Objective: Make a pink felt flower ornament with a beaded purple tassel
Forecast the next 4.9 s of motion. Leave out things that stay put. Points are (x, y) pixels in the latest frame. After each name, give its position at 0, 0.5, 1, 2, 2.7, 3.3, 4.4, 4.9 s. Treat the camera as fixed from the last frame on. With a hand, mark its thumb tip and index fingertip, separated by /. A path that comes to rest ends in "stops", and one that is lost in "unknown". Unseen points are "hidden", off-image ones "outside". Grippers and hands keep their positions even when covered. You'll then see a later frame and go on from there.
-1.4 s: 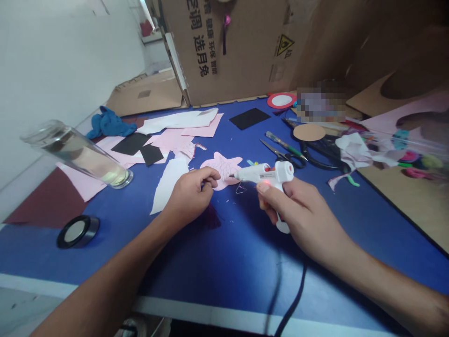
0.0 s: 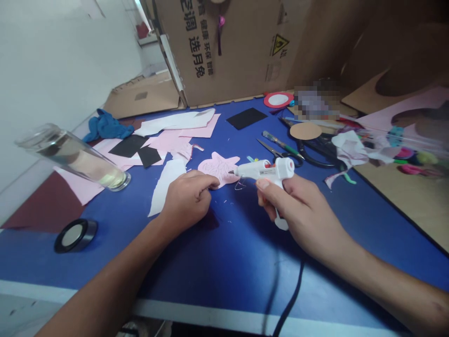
white hot glue gun: (270, 172) (273, 168) (254, 166) (143, 189) (145, 190) (140, 194) stops
pink felt flower ornament with beaded purple tassel: (219, 170) (219, 170) (219, 170) (219, 170) (219, 170) (219, 176) (220, 151) (223, 144)
left hand: (202, 191)/(218, 190) (205, 179)/(213, 180) (258, 224)/(248, 221) (138, 209)/(133, 219) (149, 203)/(153, 199) (211, 169)/(206, 166) (214, 150)/(208, 150) (224, 161)/(223, 158)
right hand: (256, 178)/(267, 205) (257, 173)/(259, 199) unknown

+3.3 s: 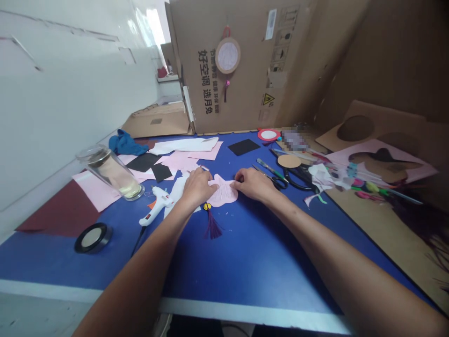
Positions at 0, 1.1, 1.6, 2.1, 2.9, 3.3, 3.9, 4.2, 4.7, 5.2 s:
pink felt flower ornament with beaded purple tassel: (222, 192) (226, 172) (229, 167) (229, 165) (229, 164) (229, 165) (229, 164) stops
left hand: (216, 186)/(212, 183) (221, 171)/(216, 170) (228, 180)/(228, 177) (230, 182)/(229, 177) stops
right hand: (232, 184)/(236, 184) (231, 183)/(235, 174) (231, 182)/(236, 173) (232, 183)/(234, 174) (236, 180)/(238, 170) (237, 179)/(237, 170) (239, 179)/(239, 170) (234, 181)/(236, 173) (233, 183)/(234, 175) (233, 181)/(233, 168)

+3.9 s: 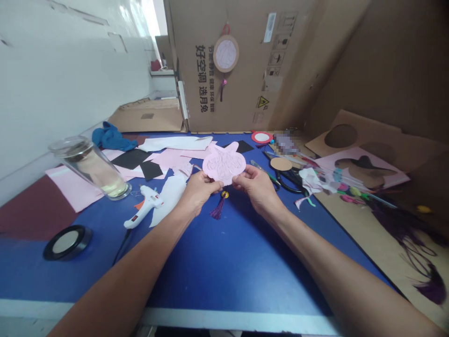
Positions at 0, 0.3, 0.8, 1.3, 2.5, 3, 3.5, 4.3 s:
left hand: (224, 184)/(224, 175) (223, 183)/(223, 173) (223, 185)/(223, 174) (226, 183)/(224, 175) (230, 180)/(226, 167) stops
right hand: (234, 180)/(233, 171) (228, 182)/(231, 174) (227, 184)/(229, 176) (227, 182)/(228, 169) (224, 180)/(228, 169) (225, 180)/(228, 170) (225, 179)/(228, 168) (232, 175)/(231, 173)

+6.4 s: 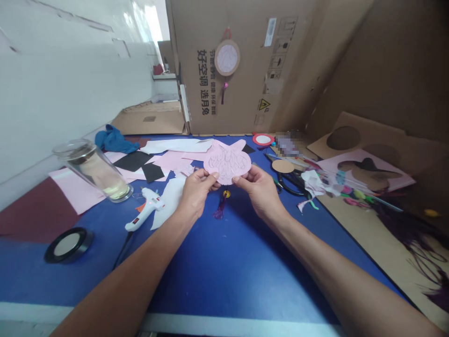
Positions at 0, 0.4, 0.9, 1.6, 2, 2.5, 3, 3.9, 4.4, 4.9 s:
pink felt flower ornament with beaded purple tassel: (227, 164) (226, 163) (227, 163) (228, 165) (228, 165) (224, 165) (235, 177) (231, 165) (226, 162) (225, 166)
right hand: (232, 179)/(233, 168) (231, 178)/(233, 167) (233, 175)/(235, 166) (236, 172)/(238, 167) (235, 173)/(238, 166) (233, 173)/(235, 164) (249, 159)/(250, 156) (233, 176)/(235, 164) (229, 180)/(233, 170) (228, 179)/(231, 167)

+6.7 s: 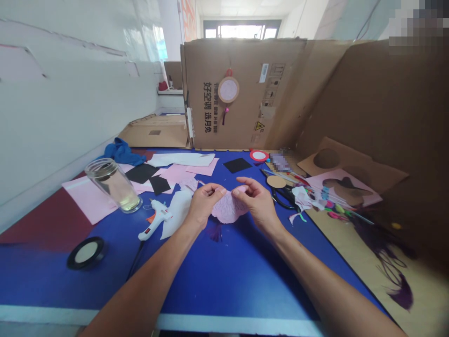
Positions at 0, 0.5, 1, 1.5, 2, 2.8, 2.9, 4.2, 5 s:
pink felt flower ornament with beaded purple tassel: (228, 206) (224, 205) (228, 196) (224, 194) (226, 194) (224, 194) (224, 195) (223, 192) (221, 191)
black-handled scissors: (265, 196) (265, 196) (265, 196) (265, 196) (260, 194) (249, 200) stops
left hand: (228, 190)/(224, 192) (221, 183)/(217, 191) (226, 189)/(221, 191) (221, 185)/(216, 186) (219, 185)/(214, 187) (218, 185)/(214, 188) (218, 184)/(214, 188) (216, 184)/(212, 186) (214, 182)/(211, 184)
right hand: (233, 191)/(237, 181) (230, 192)/(230, 197) (236, 188)/(235, 194) (229, 192)/(226, 194) (265, 197)/(263, 194) (257, 200)/(250, 188) (253, 200)/(248, 190) (257, 207)/(255, 198) (254, 208)/(253, 203)

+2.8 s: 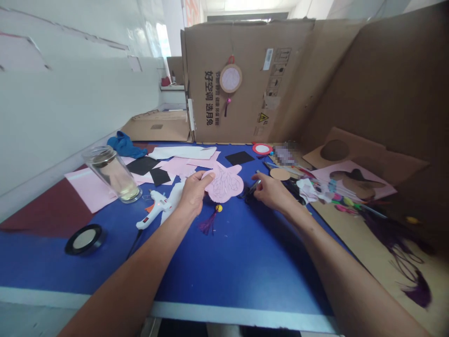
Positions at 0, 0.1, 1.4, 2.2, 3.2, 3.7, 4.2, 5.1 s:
pink felt flower ornament with beaded purple tassel: (224, 183) (224, 184) (222, 182) (221, 181) (225, 184) (231, 189) (234, 193) (229, 191)
black-handled scissors: (250, 192) (249, 191) (252, 190) (250, 191) (247, 184) hidden hidden (262, 165)
left hand: (217, 174)/(214, 178) (218, 173)/(213, 178) (216, 173)/(211, 176) (213, 171)/(211, 174) (215, 173)/(213, 173) (222, 177)/(220, 178) (225, 178)/(224, 181) (224, 177)/(219, 179)
right hand: (258, 192)/(251, 180) (255, 192)/(249, 182) (259, 199)/(256, 191) (256, 200)/(254, 196) (241, 193)/(238, 178) (237, 204)/(232, 191) (235, 212)/(235, 204) (251, 177)/(252, 167)

